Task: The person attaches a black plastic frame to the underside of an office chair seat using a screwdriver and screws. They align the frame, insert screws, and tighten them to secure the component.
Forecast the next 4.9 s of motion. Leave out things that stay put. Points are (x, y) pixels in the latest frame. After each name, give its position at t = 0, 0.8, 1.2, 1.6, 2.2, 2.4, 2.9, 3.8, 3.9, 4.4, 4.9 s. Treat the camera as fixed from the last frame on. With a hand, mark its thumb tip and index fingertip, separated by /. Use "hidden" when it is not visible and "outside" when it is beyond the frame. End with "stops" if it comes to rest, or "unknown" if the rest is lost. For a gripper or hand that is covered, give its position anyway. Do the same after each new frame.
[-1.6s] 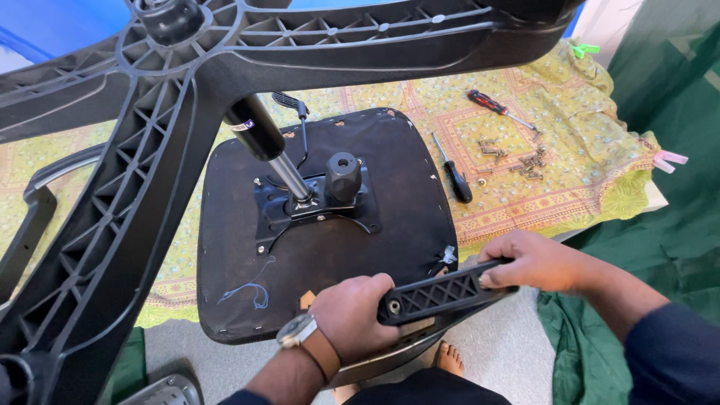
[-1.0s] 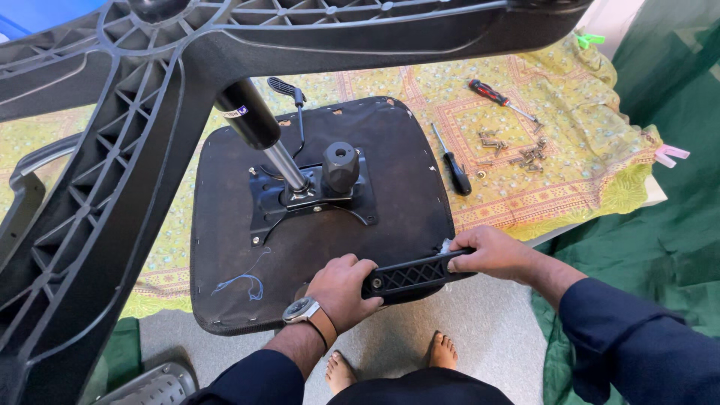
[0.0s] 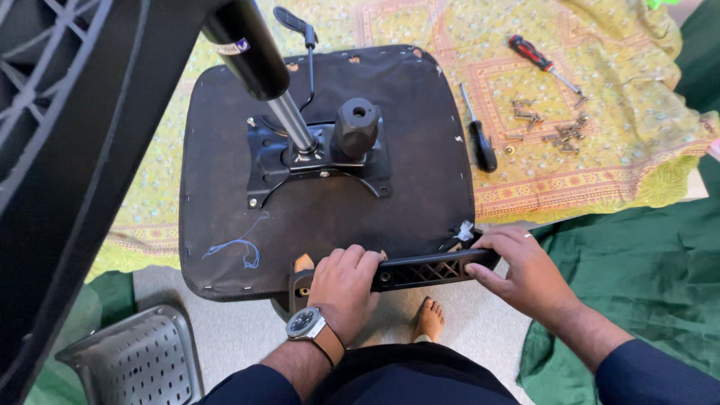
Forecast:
black plastic armrest frame: (391, 277) (388, 271) (387, 266) (386, 264) (384, 260) (383, 258) (385, 256) (369, 265) (372, 262) stops
black-handled screwdriver: (478, 133) (478, 133) (478, 133) (478, 133) (478, 133) (478, 133) (478, 133) (471, 129) (474, 128) (559, 129) (560, 239)
left hand: (371, 287)/(381, 258) (374, 286)/(379, 251) (377, 286)/(376, 245) (376, 284)/(378, 242) (374, 277)/(376, 237) (373, 277)/(375, 234) (373, 278)/(378, 235) (455, 257)/(451, 245) (457, 256)/(450, 248) (465, 256)/(459, 250) (465, 256)/(461, 250)
right hand: (473, 270)/(479, 247) (469, 255)/(475, 242) (464, 245)/(466, 232) (466, 259)/(469, 252) (462, 253)/(468, 246) (460, 251)/(465, 241) (455, 240)/(468, 246) (470, 168)/(490, 144) (471, 166)/(492, 144) (602, 146)/(596, 129) (606, 252)/(614, 216)

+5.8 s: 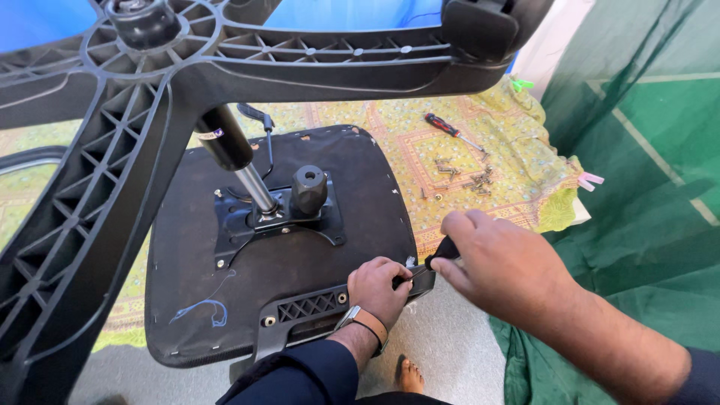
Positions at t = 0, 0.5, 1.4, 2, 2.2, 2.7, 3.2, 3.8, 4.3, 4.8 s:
black-handled screwdriver: (441, 255) (425, 276) (441, 277) (443, 261) (437, 263) (438, 279) (438, 262) (438, 269) (438, 275) hidden
right hand: (441, 262)/(453, 236) (422, 275)/(428, 250) (440, 266)/(442, 243) (448, 260)/(442, 238) (436, 269)/(436, 245) (434, 275)/(436, 255) (434, 259)/(426, 233) (428, 272)/(422, 246) (425, 259)/(433, 237) (441, 288)/(430, 274)

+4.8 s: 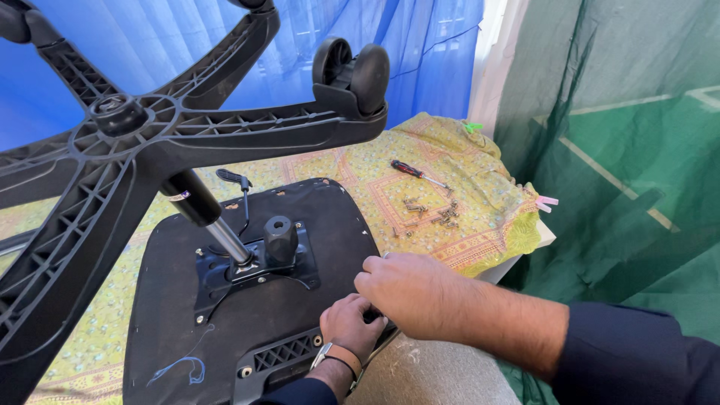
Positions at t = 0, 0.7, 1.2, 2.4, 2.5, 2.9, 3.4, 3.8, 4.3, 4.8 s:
black-handled screwdriver: hidden hidden (379, 293) (385, 290) (391, 288) (428, 245) (386, 244) stops
left hand: (384, 319)/(377, 314) (384, 317)/(376, 313) (385, 320)/(380, 312) (383, 328)/(378, 311) (375, 340)/(365, 311) (311, 370)/(298, 333) (311, 371)/(304, 332) (309, 371)/(302, 331) (308, 375)/(301, 331) (312, 375)/(305, 339)
right hand: (389, 311)/(377, 299) (372, 301)/(362, 277) (367, 283)/(372, 263) (382, 289)/(399, 265) (387, 279)/(406, 259) (454, 242)/(457, 248) (392, 255)/(408, 256) (402, 230)/(407, 228) (387, 232)/(387, 227) (350, 317)/(346, 312)

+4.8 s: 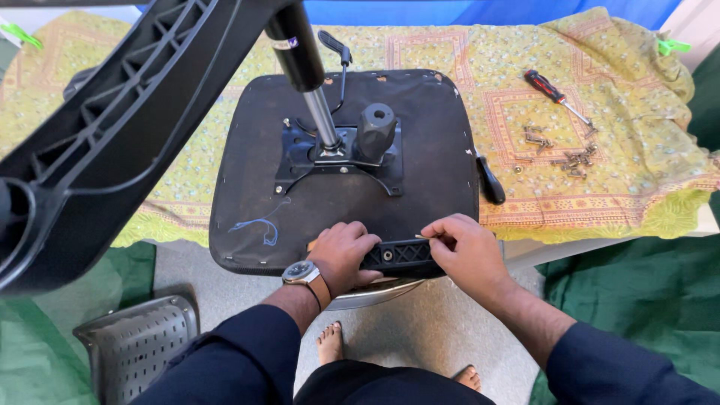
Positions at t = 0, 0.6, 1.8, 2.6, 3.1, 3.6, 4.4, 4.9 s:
black-handled screwdriver: (487, 174) (487, 174) (487, 174) (487, 174) (484, 180) (548, 148) (399, 218) (388, 214)
small silver screw: (421, 236) (388, 251) (378, 241) (384, 247) stops
left hand: (375, 278)/(377, 244) (375, 273)/(378, 242) (376, 267)/(380, 230) (383, 252)/(381, 244) stops
right hand: (432, 240)/(428, 233) (399, 255)/(397, 249) (384, 251)/(387, 248) (429, 247)/(432, 221) (484, 204)/(502, 187) (544, 140)/(565, 124) (409, 224)/(394, 190) (403, 218)/(374, 190)

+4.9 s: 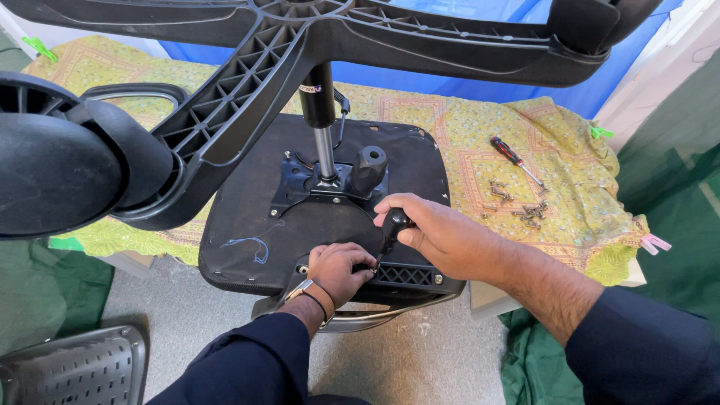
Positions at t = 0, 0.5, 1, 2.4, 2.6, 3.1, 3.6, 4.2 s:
black-handled screwdriver: (389, 232) (388, 234) (386, 243) hidden hidden (380, 253) (383, 256) hidden
right hand: (402, 236)/(380, 210) (401, 243)/(382, 217) (395, 241)/(380, 228) (369, 257)/(382, 239) (379, 252)/(371, 227) (379, 236)/(392, 213) (386, 240)/(397, 210) (368, 259)/(372, 230)

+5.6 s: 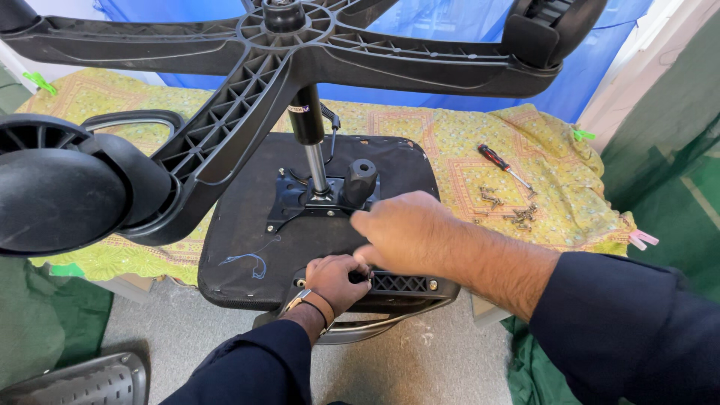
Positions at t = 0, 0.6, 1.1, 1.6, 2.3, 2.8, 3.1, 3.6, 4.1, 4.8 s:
black plastic armrest frame: (372, 298) (372, 297) (374, 300) (370, 310) (376, 294) (374, 296) (374, 298) (374, 299) (373, 301) (367, 313)
right hand: (367, 262)/(372, 236) (379, 257)/(388, 236) (389, 270)/(380, 246) (350, 277)/(355, 253) (367, 251)/(365, 223) (370, 251)/(373, 233) (363, 254)/(381, 236) (367, 257)/(368, 233) (370, 259)/(371, 235) (363, 286)/(350, 260)

